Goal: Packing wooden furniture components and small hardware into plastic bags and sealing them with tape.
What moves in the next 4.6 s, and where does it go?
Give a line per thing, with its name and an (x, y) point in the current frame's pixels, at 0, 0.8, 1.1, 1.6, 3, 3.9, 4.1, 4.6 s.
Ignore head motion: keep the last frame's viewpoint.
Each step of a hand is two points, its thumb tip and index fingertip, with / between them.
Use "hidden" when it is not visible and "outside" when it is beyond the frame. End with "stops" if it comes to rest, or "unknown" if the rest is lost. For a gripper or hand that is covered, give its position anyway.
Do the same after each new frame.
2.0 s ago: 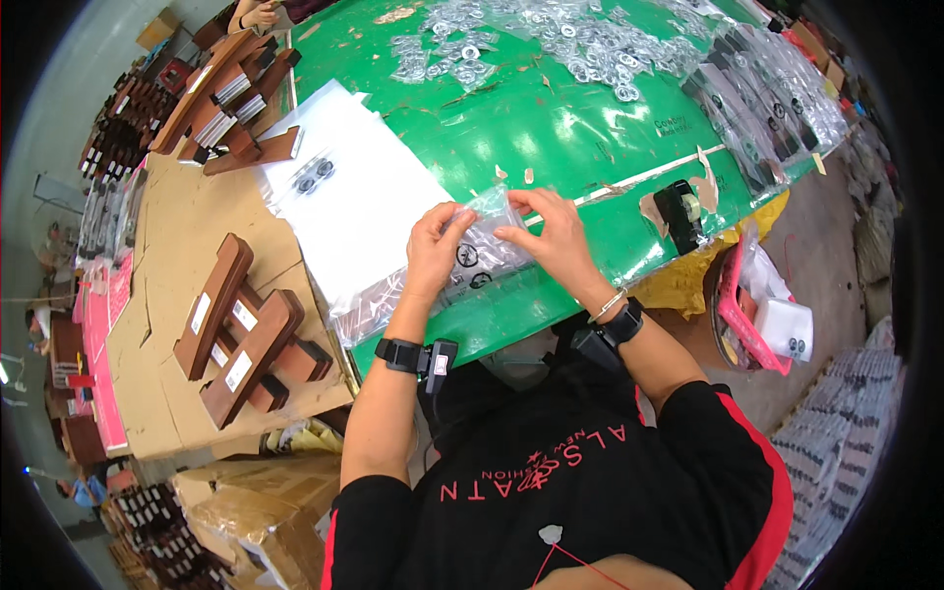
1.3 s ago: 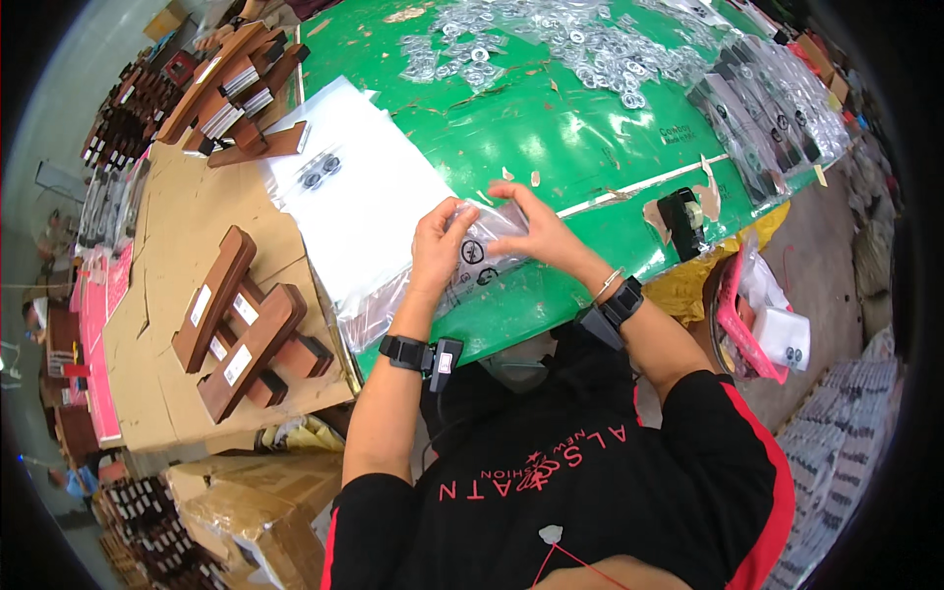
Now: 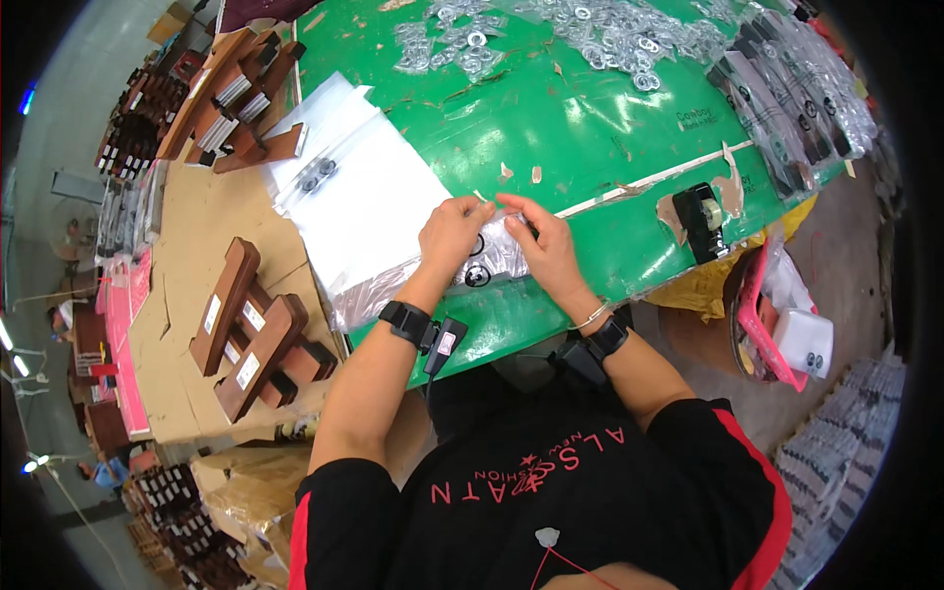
wooden parts wrapped in a clear plastic bag: (434, 274) (459, 270) (462, 269) (462, 268) (622, 219) (558, 250) (525, 272) (522, 281)
left hand: (490, 202)/(477, 220) (531, 224)/(533, 207) (539, 215)/(530, 199) (523, 248)/(511, 214) (654, 225)/(676, 186) (582, 256)/(622, 228) (551, 269)/(585, 245) (581, 279)/(608, 260)
right hand: (500, 231)/(505, 196) (522, 270)/(547, 195) (528, 248)/(541, 203) (532, 223)/(543, 210) (696, 221)/(713, 209) (679, 263)/(684, 271) (656, 265)/(655, 268) (606, 244)/(611, 238)

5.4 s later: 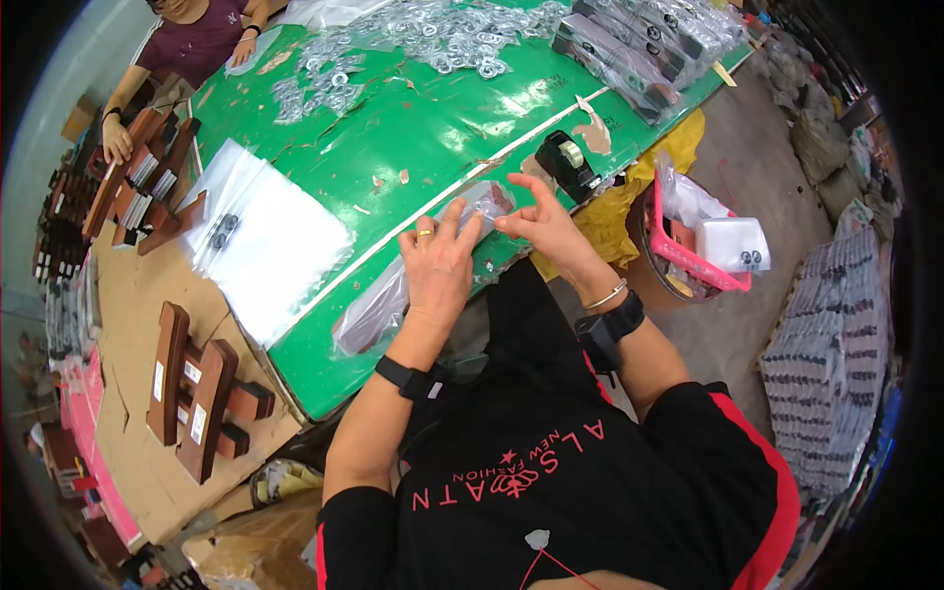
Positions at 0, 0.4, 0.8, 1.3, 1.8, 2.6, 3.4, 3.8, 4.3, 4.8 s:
wooden parts wrapped in a clear plastic bag: (419, 270) (412, 264) (406, 253) (389, 248) (401, 246) (416, 273) (411, 206) stops
left hand: (458, 249)/(475, 219) (448, 247)/(457, 210) (443, 237)/(439, 200) (430, 264)/(369, 177) (360, 300)/(341, 269) (340, 317)/(338, 301) (392, 277)/(373, 256) stops
right hand: (495, 223)/(505, 182) (478, 219)/(496, 183) (467, 213)/(483, 168) (462, 227)/(423, 176) (461, 224)/(424, 182) (481, 232)/(458, 205) (580, 192)/(601, 161) (568, 184)/(591, 156) (589, 180)/(601, 165) (598, 204)/(598, 202)

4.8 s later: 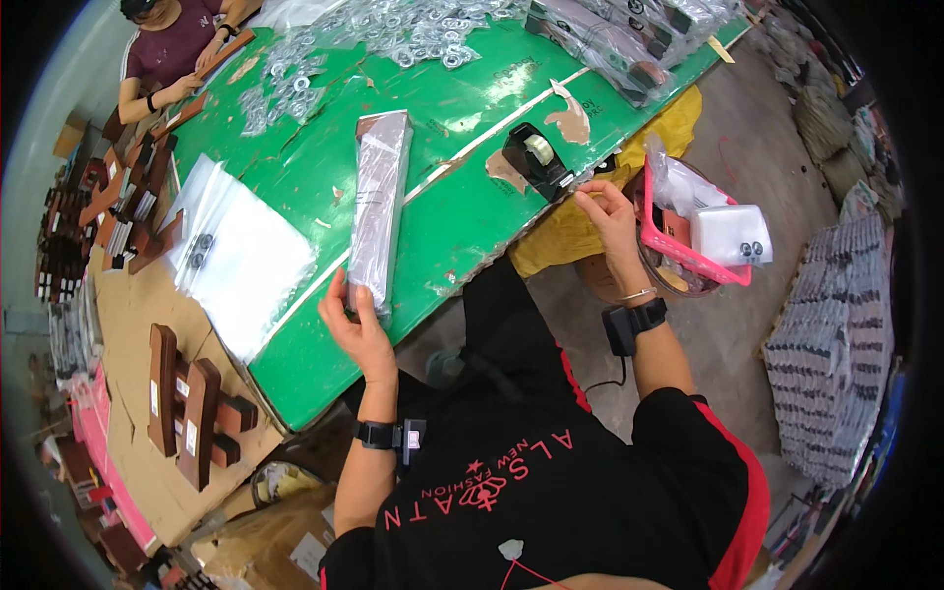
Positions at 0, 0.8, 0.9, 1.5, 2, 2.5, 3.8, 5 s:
wooden parts wrapped in a clear plastic bag: (378, 211) (381, 209) (381, 211) (383, 208) (390, 212) (390, 205) (583, 21) hidden
left hand: (361, 289)/(341, 272) (377, 284)/(340, 266) (379, 285)/(337, 269) (382, 285)/(370, 270) (373, 291)/(365, 274) (378, 290)/(355, 276) (423, 296)/(459, 288) (253, 589)/outside
right hand: (577, 196)/(578, 194) (375, 274)/(386, 269) (368, 274)/(380, 267) (390, 267)/(398, 248) (407, 284)/(411, 261) (403, 292)/(408, 274) (591, 90)/(617, 41) (394, 178)/(375, 171)

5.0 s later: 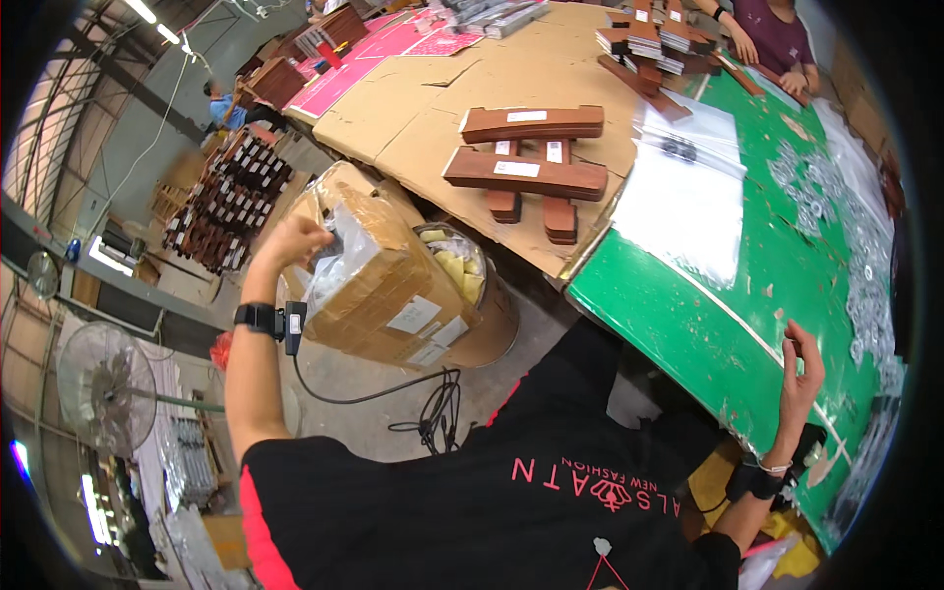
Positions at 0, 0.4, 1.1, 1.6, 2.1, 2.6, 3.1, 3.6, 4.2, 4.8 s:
brown wooden furniture foot with white label: (525, 171) (525, 171) (525, 171) (525, 171) (525, 171) (525, 171) (534, 178) (783, 272) (687, 317) (696, 289)
second brown wooden furniture foot: hidden hidden hidden hidden hidden (526, 195) (532, 195) (764, 262) (682, 327) (691, 322)
small translucent plastic sheet: (336, 258) (336, 253) (393, 176) (681, 301) (665, 306) (684, 304) (685, 310) (682, 301) (683, 316) (707, 328)
left hand: (333, 238)/(324, 240) (329, 225)/(324, 231) (422, 165)/(425, 166) (666, 327)/(679, 287) (663, 326)/(684, 282) (678, 342)/(694, 291) (682, 337)/(698, 292) (674, 325)/(698, 286) (649, 383)/(675, 366) (677, 354)/(678, 349)
right hand: (790, 343)/(792, 325) (746, 314)/(745, 295) (676, 312)/(672, 290) (710, 296)/(705, 294) (708, 266)/(710, 247) (520, 203)/(519, 216) (538, 182)/(536, 197) (804, 261)/(788, 251) (702, 298)/(713, 266) (712, 343)/(727, 294)

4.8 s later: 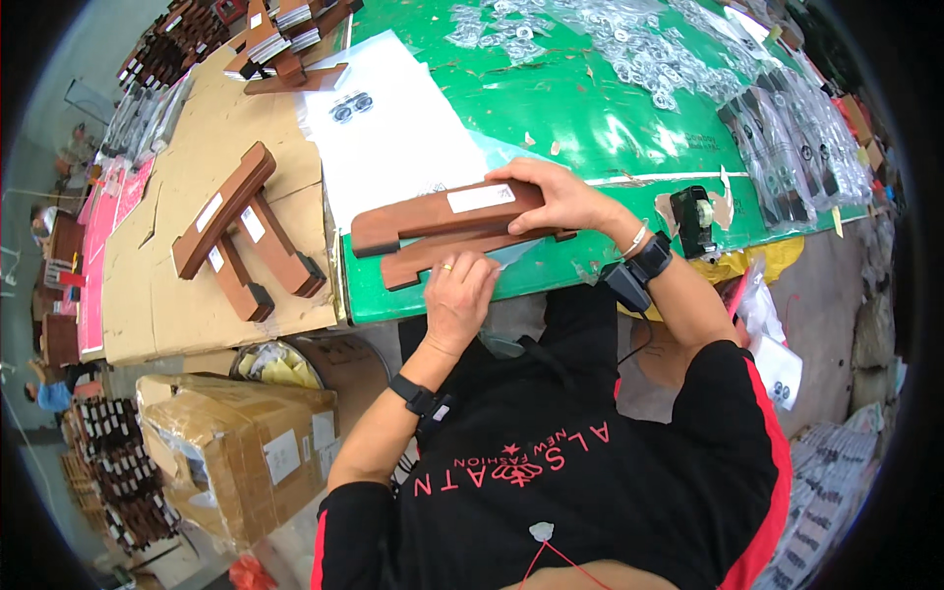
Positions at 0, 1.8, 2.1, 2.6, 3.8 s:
brown wooden furniture foot with white label: (457, 209) (458, 214) (471, 229) (481, 240) (474, 241)
small translucent plastic sheet: (494, 236) (480, 258) (493, 272) stops
large clear plastic bag with warning symbols: hidden hidden (391, 131) (388, 137) (272, 27)
left hand: (495, 273)/(491, 269) (493, 310)/(504, 298) (438, 235)/(434, 220) (421, 183)/(414, 183) (205, 34)/(217, 45)
right hand: (515, 236)/(490, 184) (515, 236)/(499, 174) (522, 250)/(492, 201) (519, 225)/(502, 179) (429, 206)/(417, 174)

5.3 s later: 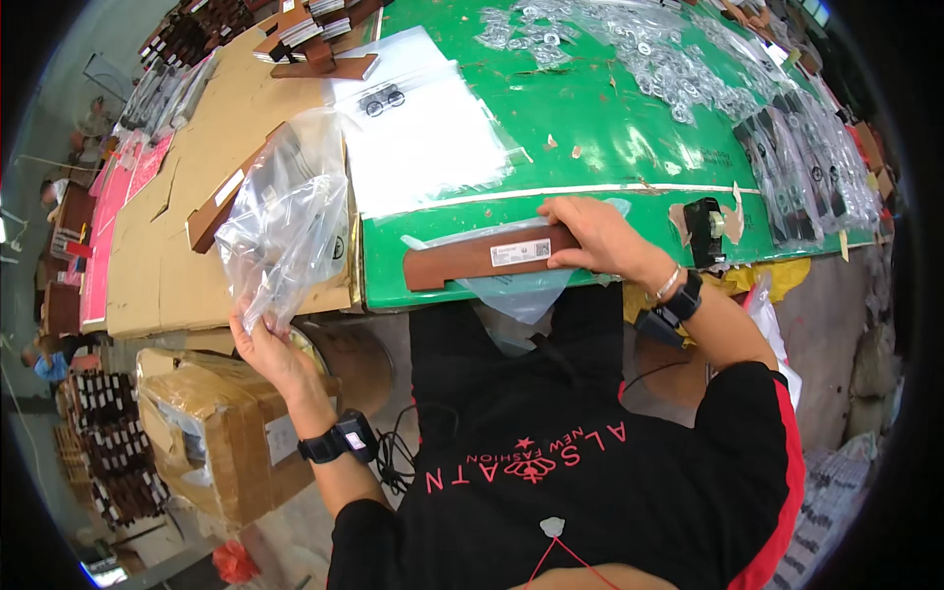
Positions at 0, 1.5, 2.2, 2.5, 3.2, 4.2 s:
brown wooden furniture foot with white label: (501, 254) (513, 219) (496, 227) (507, 195) (496, 200) (503, 144)
second brown wooden furniture foot: (501, 270) (497, 228) (480, 235) (493, 198) (485, 206) (497, 155)
small translucent plastic sheet: (519, 288) (509, 309) (503, 308) (514, 311) hidden hidden
large clear plastic bag with warning symbols: (288, 218) (485, 168) (455, 132) (506, 152) (519, 211) (506, 179)
left hand: (253, 306)/(247, 292) (526, 244)/(529, 202) (471, 229)/(488, 186) (485, 254)/(507, 212) (576, 336)/(598, 299) (600, 306)/(603, 241)
right hand: (554, 267)/(551, 223) (529, 250)/(509, 244) (507, 260)/(500, 238) (520, 223)/(506, 221) (497, 230)/(499, 208) (569, 224)/(589, 170)

